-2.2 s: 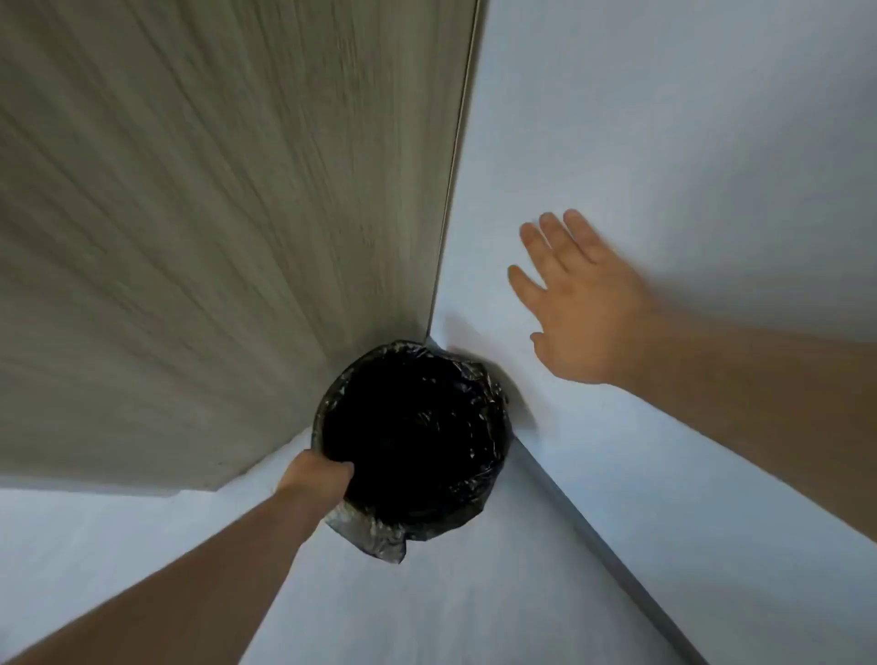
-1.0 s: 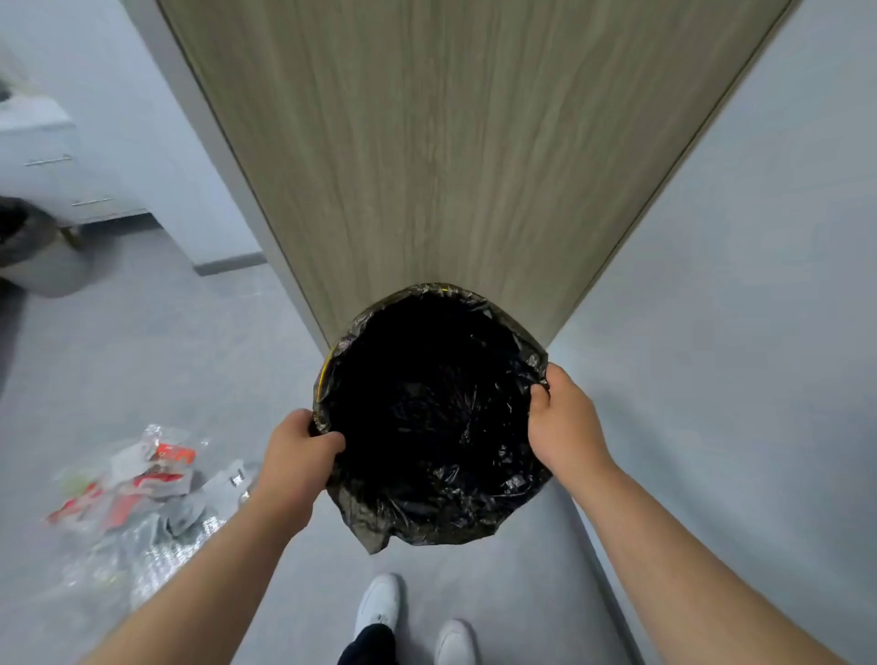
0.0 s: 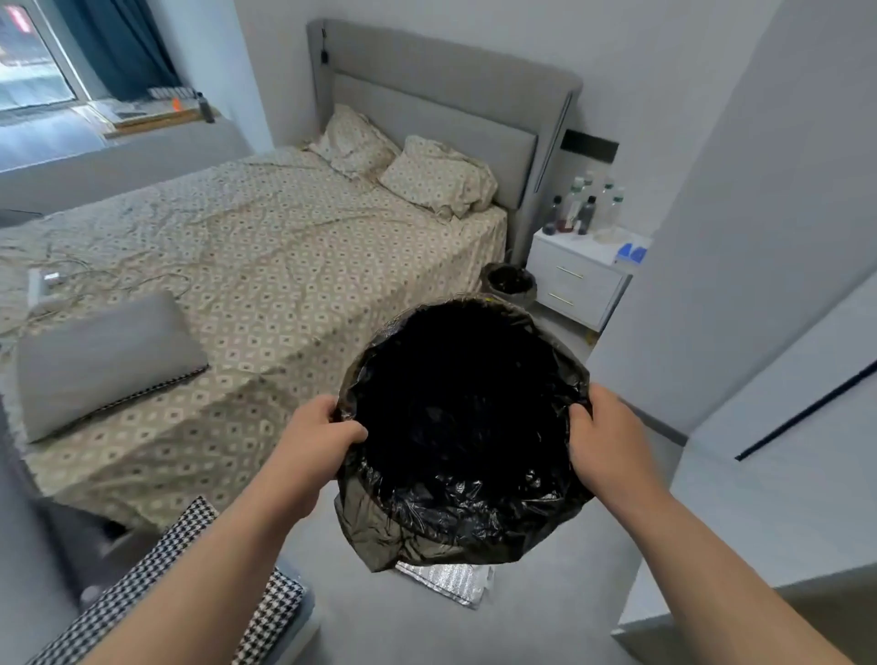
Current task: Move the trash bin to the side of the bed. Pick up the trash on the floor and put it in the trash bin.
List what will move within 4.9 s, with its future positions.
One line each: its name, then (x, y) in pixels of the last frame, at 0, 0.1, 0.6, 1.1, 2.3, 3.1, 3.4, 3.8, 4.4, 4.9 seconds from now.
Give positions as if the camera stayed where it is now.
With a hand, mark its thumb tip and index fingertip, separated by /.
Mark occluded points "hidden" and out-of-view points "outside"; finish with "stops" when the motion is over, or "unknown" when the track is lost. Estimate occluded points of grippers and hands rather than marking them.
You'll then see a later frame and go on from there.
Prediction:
black-lined trash bin with yellow rim: (463, 428) (461, 391) (432, 282) (400, 242) (409, 385) (360, 409) stops
left hand: (363, 435)/(362, 426) (371, 399)/(368, 389) (362, 290)/(362, 281) (356, 234)/(356, 233) (388, 365)/(389, 368) (335, 400)/(332, 401) (337, 397)/(333, 399) (351, 378)/(352, 361) (432, 458)/(447, 443) (429, 479)/(430, 447)
right hand: (581, 402)/(581, 422) (570, 368)/(569, 384) (508, 265)/(502, 270) (464, 240)/(457, 246) (448, 392)/(443, 396) (395, 407)/(392, 409) (396, 406)/(394, 407) (395, 396)/(413, 389) (455, 464)/(472, 459) (461, 510)/(483, 520)

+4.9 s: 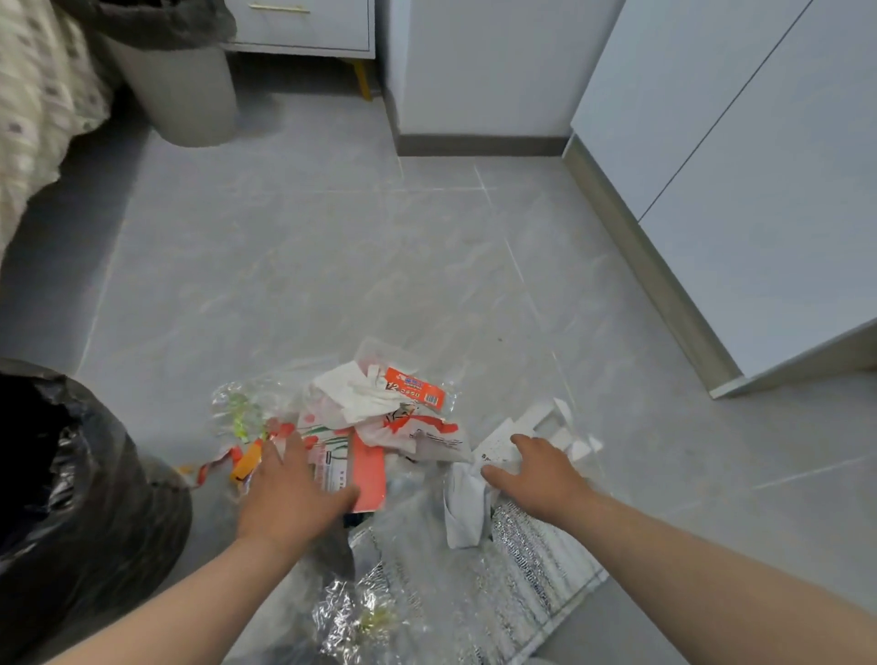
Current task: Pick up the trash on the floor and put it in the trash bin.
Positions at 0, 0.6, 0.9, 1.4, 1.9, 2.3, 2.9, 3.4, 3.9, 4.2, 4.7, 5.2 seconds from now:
clear printed packet with red header: (345, 466) (347, 473) (323, 466) outside outside outside hidden hidden hidden hidden hidden hidden
white folded face mask: (486, 487) (480, 510) (476, 527) (468, 508) (362, 462) (83, 463) outside outside outside outside stops
left hand: (363, 485)/(292, 422) (322, 481)/(305, 426) (298, 449)/(296, 391) outside outside outside outside outside outside outside (363, 495)/(342, 429) (294, 506)/(301, 460)
right hand: (482, 467)/(513, 437) (468, 517)/(478, 469) (446, 485)/(467, 508) (466, 519)/(460, 517) (378, 448)/(356, 431) (139, 439)/(107, 410) outside outside outside outside (462, 451)/(455, 450) (452, 580)/(510, 498)

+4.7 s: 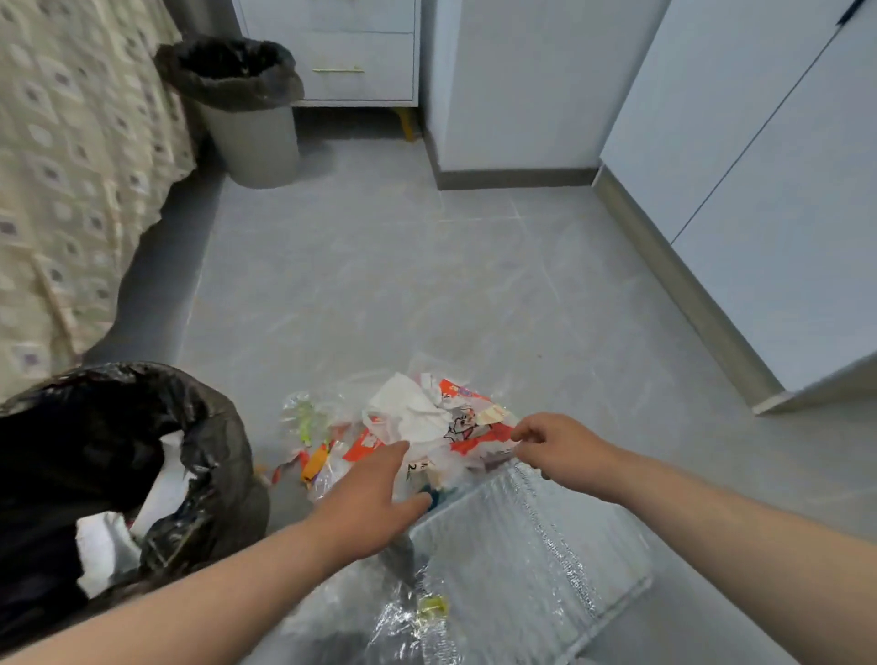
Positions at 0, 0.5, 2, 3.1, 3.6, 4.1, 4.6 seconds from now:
crumpled white and blue wrapper: (432, 483) (432, 483) (361, 333) (149, 456) stops
small clear plastic bag: hidden (609, 485) (565, 406) (268, 405) (28, 502) (68, 512) (68, 512)
left hand: (431, 484)/(408, 429) (363, 500)/(366, 460) (280, 312)/(289, 296) outside outside outside (387, 613)/(373, 589)
right hand: (516, 449)/(509, 449) (503, 578)/(555, 504) (551, 394)/(565, 375) (297, 391)/(283, 353) (3, 576)/(46, 519) (34, 462)/(75, 482) (423, 498)/(425, 487)

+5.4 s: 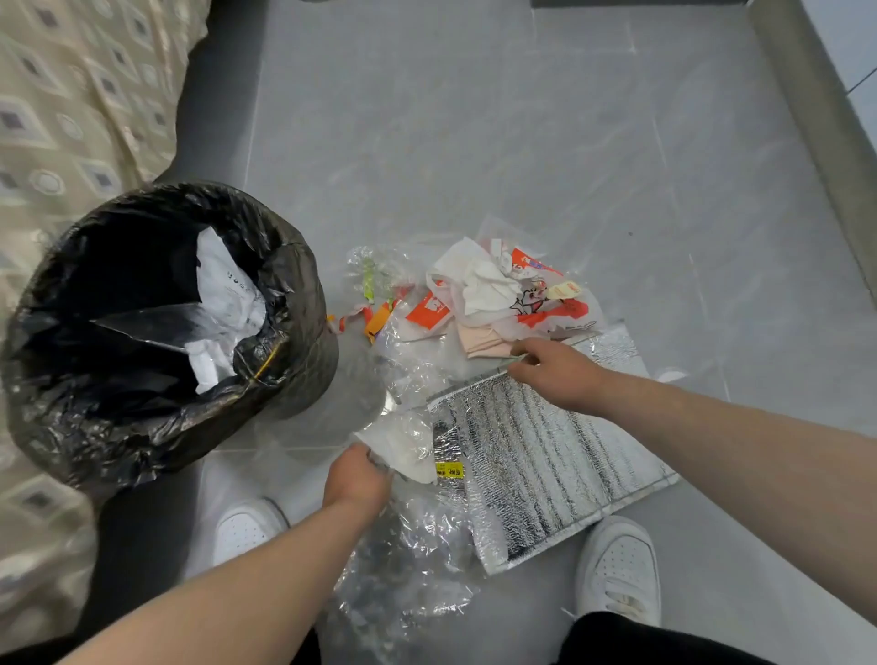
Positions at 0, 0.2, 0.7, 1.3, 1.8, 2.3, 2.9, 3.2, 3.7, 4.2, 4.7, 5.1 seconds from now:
large clear plastic bag: (408, 535) (395, 512) (416, 397) (437, 218) (43, 163) (204, 308) (246, 325) (198, 271) stops
white plastic bag with red print: (510, 295) (510, 295) (503, 308) (506, 278) (481, 250) (493, 265) (498, 270) (487, 270) (163, 188) (212, 332) (176, 347) (190, 341)
left hand: (376, 467)/(378, 467) (378, 431)/(387, 413) (398, 328)/(399, 297) (346, 88)/(331, 27) outside (96, 296)/(94, 296) (244, 314)/(254, 237) (223, 288)/(217, 219) (69, 412)/outside (102, 420)/outside (100, 423)/(23, 302) (185, 216)/(230, 25)
right hand: (509, 364)/(508, 355) (507, 358)/(510, 347) (503, 347)/(491, 329) (532, 257)/(536, 261) (473, 234)/(467, 230) (484, 244)/(481, 236) (495, 248)/(489, 241) (487, 249)/(478, 244) (84, 199)/(64, 139) (159, 358)/(167, 314) (119, 352)/(165, 325) (443, 200)/(443, 203)

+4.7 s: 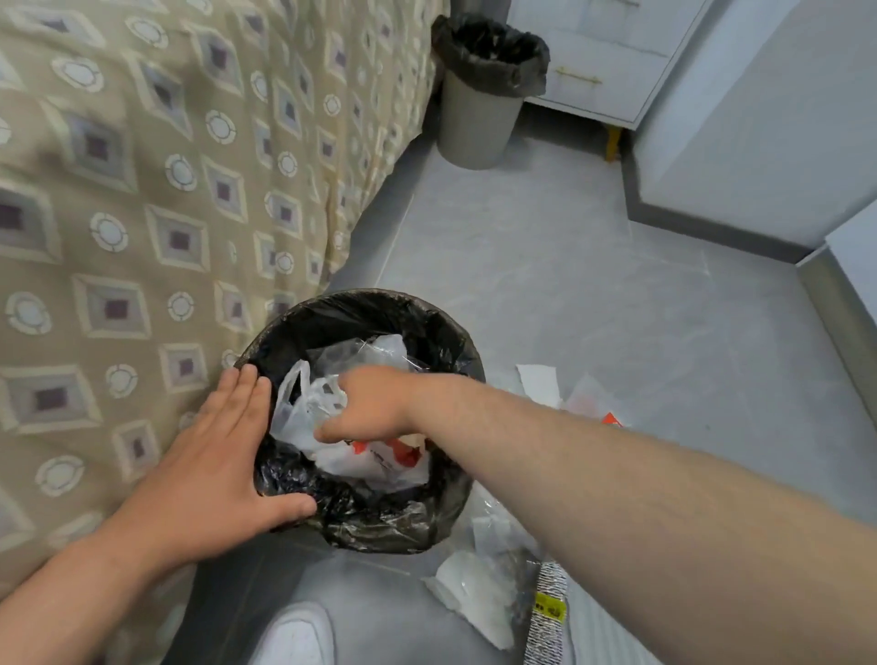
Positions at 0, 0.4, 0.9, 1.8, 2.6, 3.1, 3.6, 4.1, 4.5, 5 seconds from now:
white plastic bag with red print: (349, 432) (383, 440) (383, 440) (383, 440) (383, 440) (383, 440) (383, 440) (383, 440) (383, 440) hidden
crinkled clear plastic wrap: (500, 532) (500, 532) (502, 529) (506, 524) (599, 474) (422, 359) (381, 388) (347, 413) (347, 413) hidden
silver foil insulated pouch: (582, 624) (582, 624) (582, 624) (611, 618) (696, 504) (702, 413) (698, 397) (692, 374) (321, 295) (370, 384)
left hand: (324, 506)/(264, 362) (711, 434)/(662, 278) (658, 518)/(623, 458) (531, 567)/(479, 499) (598, 420)/(601, 403) (377, 311)/(378, 287) unknown
right hand: (318, 429)/(345, 408) (687, 397)/(674, 395) (636, 614)/(699, 594) (682, 604)/(683, 607) (777, 498)/(780, 492) (778, 419)/(759, 414) unknown

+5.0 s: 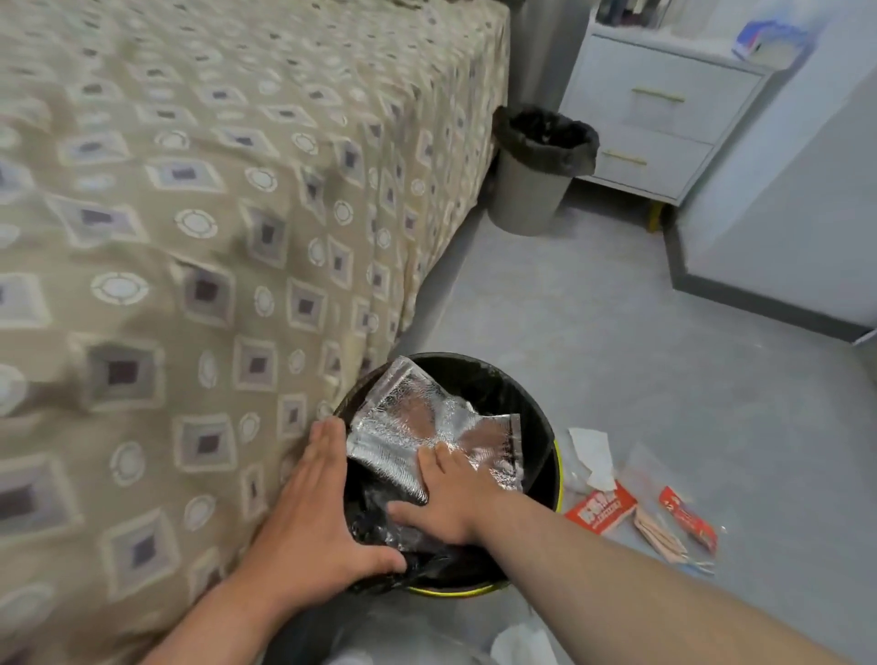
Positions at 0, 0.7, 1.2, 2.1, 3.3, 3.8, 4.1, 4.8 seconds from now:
silver foil insulated pouch: (436, 439) (458, 463) (473, 463) stops
crumpled white tissue: (523, 646) (523, 646) (523, 646) (567, 664) (400, 444) (400, 444) (400, 444) hidden
brown cardboard piece with tissue scrap: outside outside outside outside (710, 512) (442, 441) (436, 460) (424, 466)
left hand: (407, 558)/(322, 410) (449, 552)/(395, 399) outside/(680, 651) (546, 648)/(548, 646) (472, 489)/(459, 413) (426, 563)/(368, 427) (428, 565)/(374, 440) (612, 559)/(549, 530)
right hand: (388, 510)/(421, 442) (528, 519)/(525, 481) outside outside (739, 499)/(719, 483) (420, 498)/(428, 443) (404, 511)/(419, 461) (733, 608)/(744, 618)

